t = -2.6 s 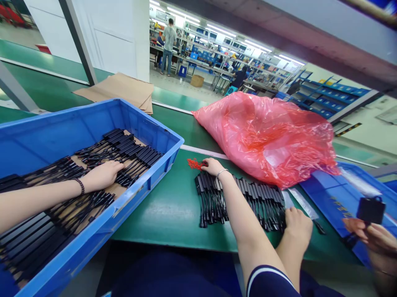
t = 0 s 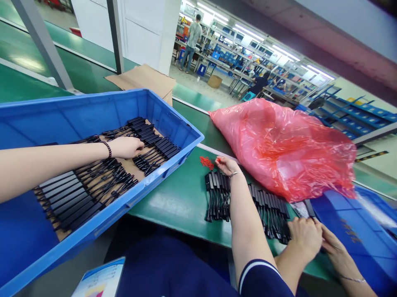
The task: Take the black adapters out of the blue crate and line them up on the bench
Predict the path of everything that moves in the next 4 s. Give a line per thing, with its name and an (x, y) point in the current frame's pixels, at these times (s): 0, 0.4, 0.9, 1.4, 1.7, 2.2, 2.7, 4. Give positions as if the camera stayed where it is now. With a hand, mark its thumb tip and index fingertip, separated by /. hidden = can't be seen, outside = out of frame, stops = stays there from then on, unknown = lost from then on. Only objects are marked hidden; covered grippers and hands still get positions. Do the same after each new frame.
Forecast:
bunch of small red plastic caps: (219, 160) (219, 162) hidden hidden hidden (143, 119) hidden (149, 136)
right hand: (220, 157)/(219, 156) (268, 193)/(261, 194) unknown

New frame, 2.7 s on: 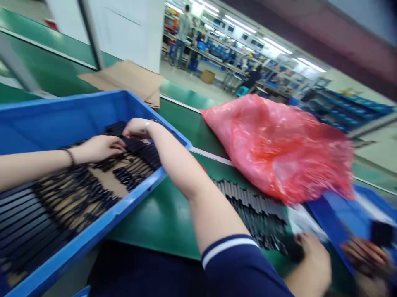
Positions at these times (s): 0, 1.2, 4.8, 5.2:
bunch of small red plastic caps: hidden (125, 144) hidden (132, 136)
left hand: (120, 152)/(122, 148) (125, 146)/(124, 147) stops
right hand: (123, 134)/(124, 137) (126, 148)/(124, 145) unknown

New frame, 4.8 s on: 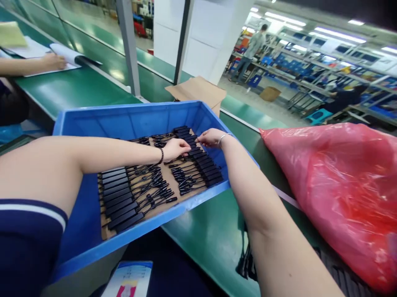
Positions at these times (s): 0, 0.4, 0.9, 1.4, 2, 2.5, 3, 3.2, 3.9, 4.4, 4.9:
bunch of small red plastic caps: hidden (197, 142) (198, 143) (198, 142) (186, 146) (188, 147) (190, 149) (191, 149) (196, 148) (195, 150) (192, 148)
left hand: (191, 150)/(190, 149) (191, 147)/(192, 148) (178, 170)/(177, 167) (182, 157)/(184, 157) (189, 151)/(187, 150) (188, 152)/(188, 151) (191, 155)/(191, 153) (191, 154)/(189, 153) (187, 157)/(190, 155) (176, 167)/(178, 167) (191, 155)/(190, 152)

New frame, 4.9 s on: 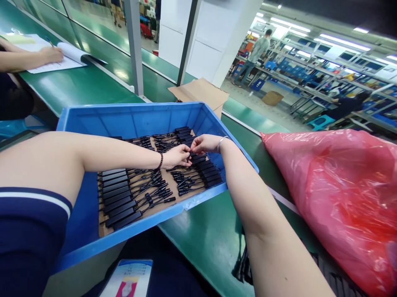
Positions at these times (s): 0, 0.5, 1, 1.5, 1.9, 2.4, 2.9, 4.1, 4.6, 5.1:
bunch of small red plastic caps: (193, 148) (191, 149) (192, 149) (195, 147) (195, 147) (197, 135) (201, 149) (202, 154) (205, 150) (205, 151)
left hand: (191, 155)/(190, 152) (190, 154)/(189, 154) (191, 154)/(190, 153) (188, 161)/(191, 158) (178, 179)/(177, 174) (198, 161)/(198, 158) (198, 158)/(198, 155) (202, 160)/(200, 158) (201, 156)/(200, 156) (188, 176)/(191, 172)
right hand: (193, 153)/(193, 150) (190, 154)/(191, 152) (193, 156)/(192, 154) (195, 151)/(196, 151) (195, 149)/(196, 150) (201, 141)/(196, 138) (203, 153)/(201, 152) (203, 160)/(204, 162) (205, 153)/(206, 157) (206, 153)/(206, 155)

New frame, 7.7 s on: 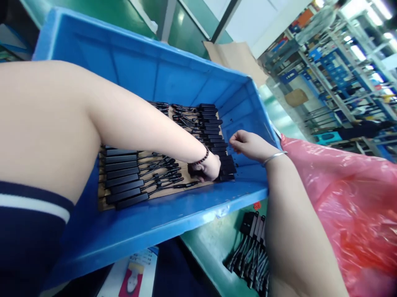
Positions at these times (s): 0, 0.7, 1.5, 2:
left hand: (210, 177)/(219, 170) (230, 160)/(229, 153) (228, 152)/(230, 148) (231, 153)/(228, 152)
right hand: (232, 143)/(233, 145) (236, 141)/(235, 143) (234, 150)/(234, 150) (232, 152)/(229, 153)

